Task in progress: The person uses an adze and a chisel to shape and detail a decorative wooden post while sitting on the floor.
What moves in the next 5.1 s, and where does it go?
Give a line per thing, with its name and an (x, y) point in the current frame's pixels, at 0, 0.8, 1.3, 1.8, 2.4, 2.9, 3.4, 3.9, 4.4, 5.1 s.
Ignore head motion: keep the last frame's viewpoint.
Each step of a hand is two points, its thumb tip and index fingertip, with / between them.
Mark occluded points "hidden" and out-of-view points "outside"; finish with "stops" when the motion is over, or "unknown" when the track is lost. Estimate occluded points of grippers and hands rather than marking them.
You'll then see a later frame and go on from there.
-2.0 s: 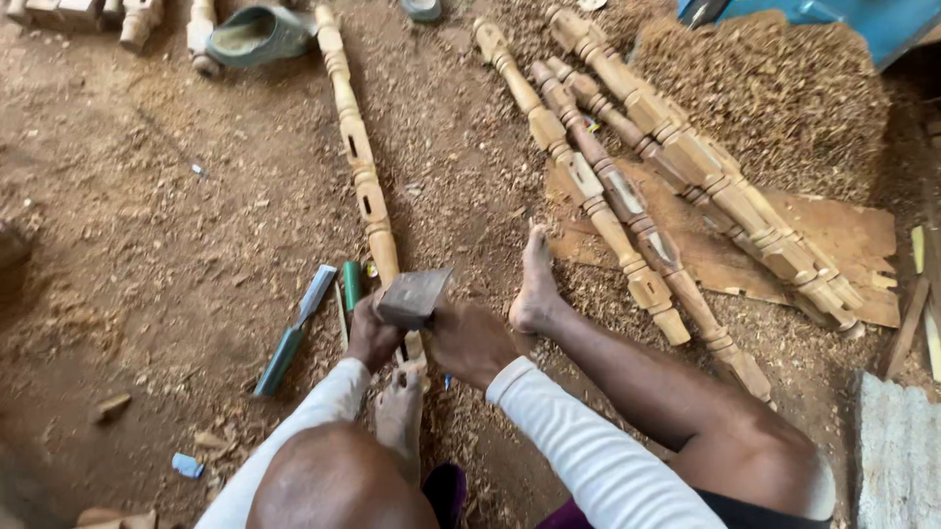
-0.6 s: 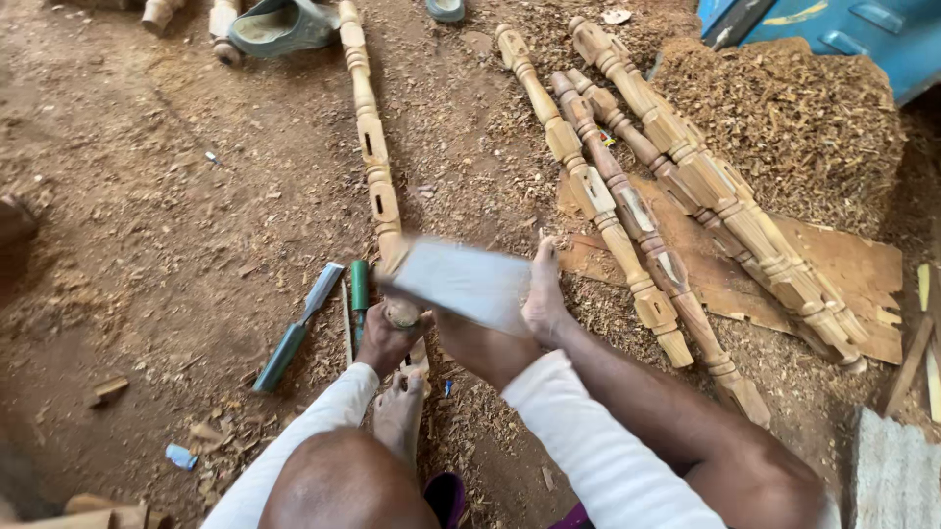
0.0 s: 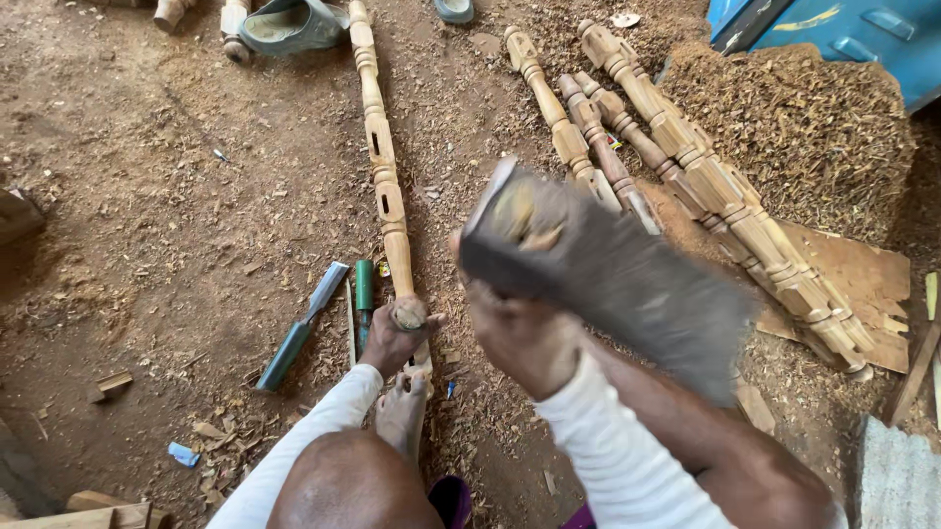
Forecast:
adze with steel head and wooden handle: (603, 279) (566, 360) (584, 445) (555, 389) (551, 375) (595, 410) (584, 399) stops
chisel with bright green handle: (409, 320) (434, 398) (406, 366) (270, 370) (225, 380) (237, 404) stops
wide chisel with dark teal handle: (298, 332) (298, 332) (298, 332) (298, 332) (298, 332) (259, 274) (301, 287) (358, 173) (354, 239) (366, 252)
left hand: (439, 324)/(420, 325) (455, 412)/(443, 397) (449, 372)/(433, 367) (293, 304)/(276, 308) (229, 344)/(184, 347) (305, 332)/(289, 320) (275, 353)/(264, 339) (322, 287)/(311, 260) (392, 297)/(379, 291) (381, 326)/(369, 328)
right hand: (491, 283)/(491, 286) (494, 348)/(498, 348) (569, 248)/(563, 265) (526, 256)/(531, 245) (522, 314)/(532, 310) (527, 355)/(532, 355) (506, 369)/(507, 372) stops

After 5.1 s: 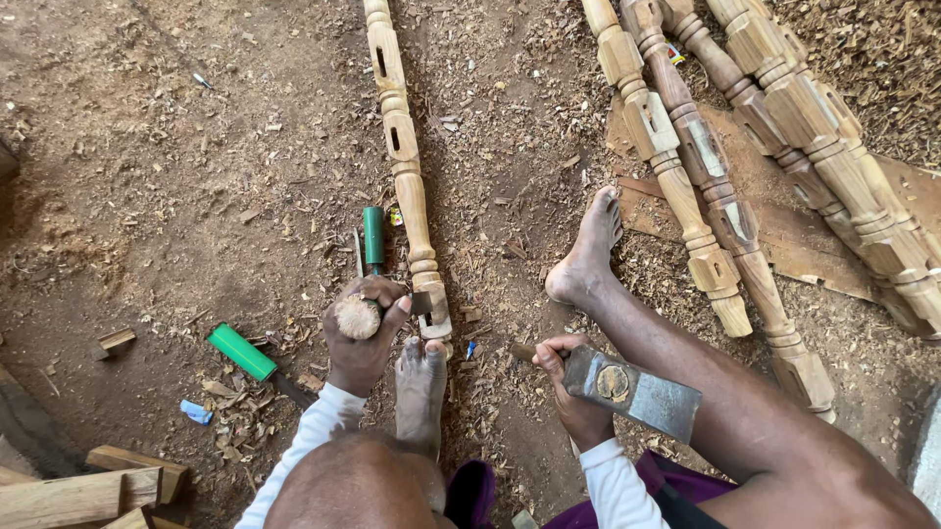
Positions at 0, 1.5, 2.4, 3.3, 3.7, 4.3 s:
adze with steel head and wooden handle: (632, 392) (628, 396) (618, 399) (417, 300) (466, 323) (451, 294)
left hand: (404, 301)/(391, 303) (407, 295)/(396, 297) (423, 297)/(411, 298) (434, 310)/(432, 293) (440, 294)/(435, 273) (439, 301)/(442, 293)
right hand: (541, 351)/(544, 353) (537, 354)/(540, 356) (527, 356)/(531, 357) (459, 310)/(459, 298) (455, 305)/(461, 303) (473, 323)/(482, 319)

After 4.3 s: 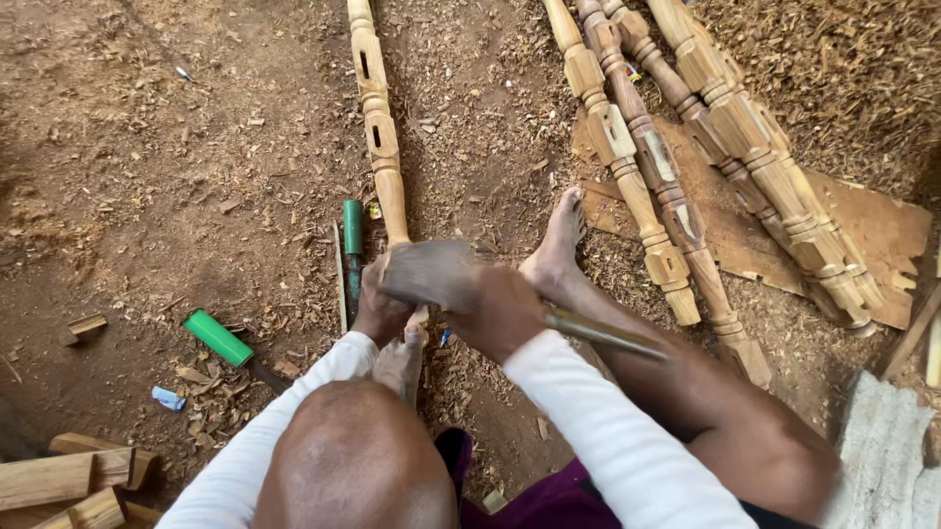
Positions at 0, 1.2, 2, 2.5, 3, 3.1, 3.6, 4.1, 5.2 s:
adze with steel head and wooden handle: (429, 276) (588, 347) (592, 346) (499, 296) (443, 288) (406, 282) (416, 268) (439, 271) (528, 301)
wide chisel with dark teal handle: hidden (372, 271) (367, 285) (370, 290) hidden hidden hidden hidden (409, 293)
left hand: (414, 288)/(416, 281) (413, 257)/(401, 266) (405, 269)/(392, 277) (409, 276)/(400, 284) (429, 289)/(423, 274) (427, 287)/(423, 269) (428, 286)/(430, 281) (441, 271)/(436, 266) (438, 296)/(436, 291)
right hand: (450, 304)/(458, 300) (505, 318)/(507, 320) (510, 316)/(511, 319) (484, 303)/(459, 257) (434, 263)/(430, 246) (444, 273)/(446, 263) (448, 284)/(452, 287) (456, 271)/(466, 253) (460, 295)/(471, 271)

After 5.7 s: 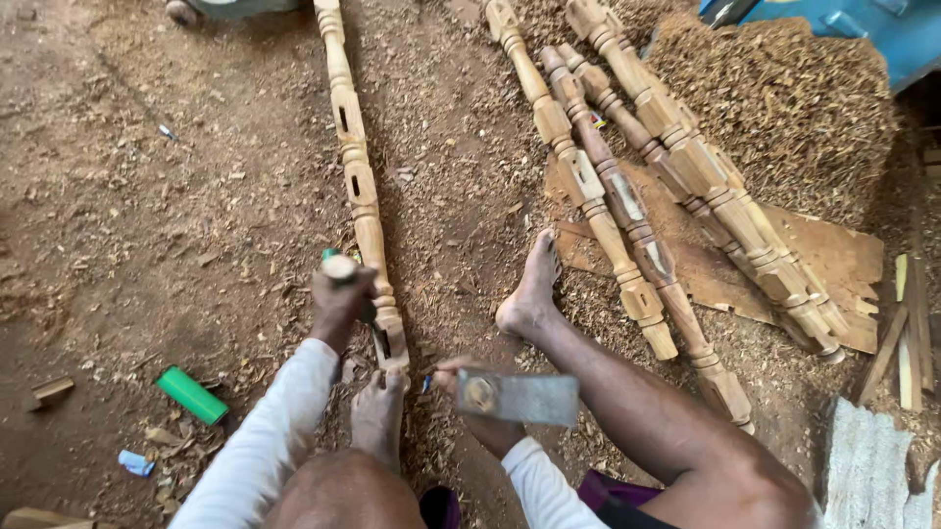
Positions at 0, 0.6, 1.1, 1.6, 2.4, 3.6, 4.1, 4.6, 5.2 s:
adze with steel head and wooden handle: (515, 397) (559, 412) (556, 399) (554, 392) (551, 398) (521, 384) (359, 328) (397, 323) (415, 334)
wide chisel with dark teal handle: (353, 289) (312, 340) (334, 337) (339, 338) (340, 358) (341, 325) hidden hidden hidden
left hand: (373, 269)/(367, 272) (351, 326)/(343, 312) (371, 316)/(363, 323) (374, 318)/(367, 327) (380, 339)/(368, 347) (382, 305)/(374, 311) (370, 308)/(374, 302) (399, 304)/(397, 292) (409, 305)/(402, 286)
right hand: (549, 228)/(547, 259) (541, 218)/(544, 242) (540, 218)/(544, 242) (521, 242)/(524, 253) (463, 368)/(469, 360) (434, 375)/(447, 336) (374, 359)/(414, 344) (370, 352)/(392, 335) (368, 347)/(391, 322)

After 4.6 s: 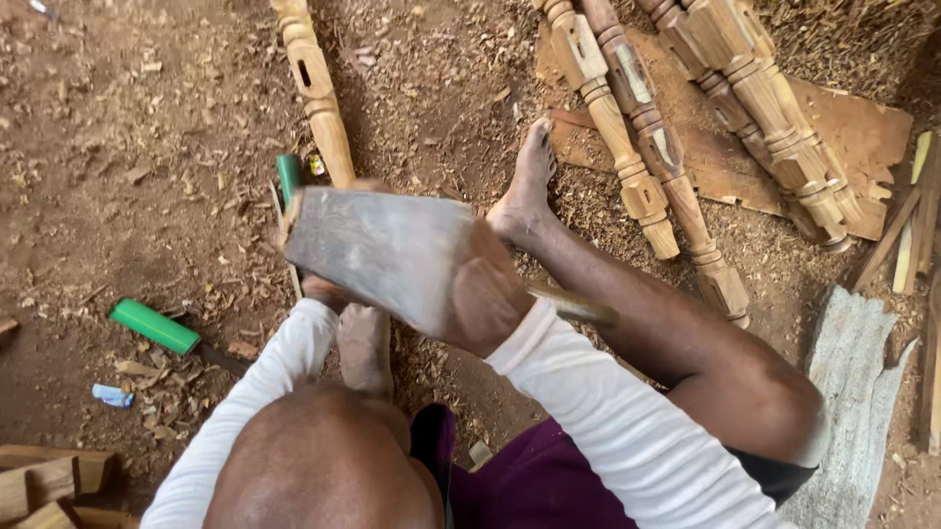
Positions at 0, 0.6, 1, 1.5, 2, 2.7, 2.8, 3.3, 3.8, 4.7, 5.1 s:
adze with steel head and wooden handle: (379, 253) (401, 265) (423, 275) (541, 333) (581, 338) (567, 338) (568, 337) (559, 343) (559, 338) (549, 283) (441, 235)
wide chisel with dark teal handle: hidden hidden hidden (366, 279) (375, 194) (389, 213) (389, 213) (387, 217) (397, 224) (386, 223) (369, 228)
left hand: (382, 227)/(379, 212) (394, 227)/(384, 204) (392, 239)/(382, 212) (402, 270)/(391, 258) (390, 210)/(384, 175) (433, 218)/(415, 210) (433, 218)/(414, 209) (432, 220)/(413, 207) (435, 232)/(422, 212) (424, 226)/(409, 218) (412, 242)/(405, 196)
right hand: (348, 288)/(374, 266) (346, 282)/(372, 250) (344, 306)/(370, 267) (549, 118)/(543, 159) (566, 112)/(559, 151) (545, 114)/(550, 151) (544, 113)/(546, 155) (463, 334)/(487, 279) (462, 330)/(485, 273) (436, 311)/(470, 221) (358, 279)/(363, 231)

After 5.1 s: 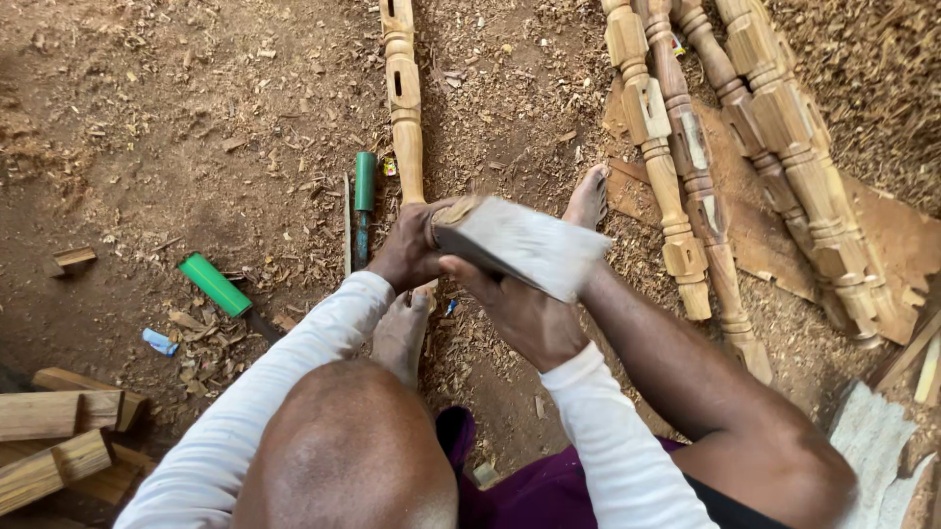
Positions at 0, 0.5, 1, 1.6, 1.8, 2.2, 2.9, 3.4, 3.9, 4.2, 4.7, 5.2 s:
adze with steel head and wooden handle: (522, 245) (508, 223) (478, 244) (786, 214) (681, 192) (586, 211) (831, 119) (702, 87) (535, 268) (578, 330) (590, 315) (573, 260)
wide chisel with dark teal handle: (437, 229) (434, 217) (432, 225) (421, 201) (437, 200) (436, 205) (424, 208) (424, 196) (431, 210) (425, 239) (443, 218) (463, 215)
left hand: (474, 250)/(475, 207) (466, 238)/(466, 201) (467, 253)/(456, 199) (454, 203)/(444, 197) (467, 205)/(455, 207) (462, 215)/(458, 198) (460, 208)/(447, 211) (448, 210)/(440, 204) (457, 219)/(450, 206) (461, 242)/(447, 239) (477, 239)/(454, 235) (475, 116)/(468, 52)
right hand: (443, 270)/(452, 229) (439, 253)/(458, 197) (451, 206)/(485, 134) (539, 230)/(587, 160) (497, 211)/(523, 185) (466, 233)/(487, 172) (540, 175)/(550, 146) (480, 164)/(524, 96) (458, 275)/(471, 233) (616, 146)/(594, 187) (627, 153)/(605, 180) (592, 208)/(588, 212)

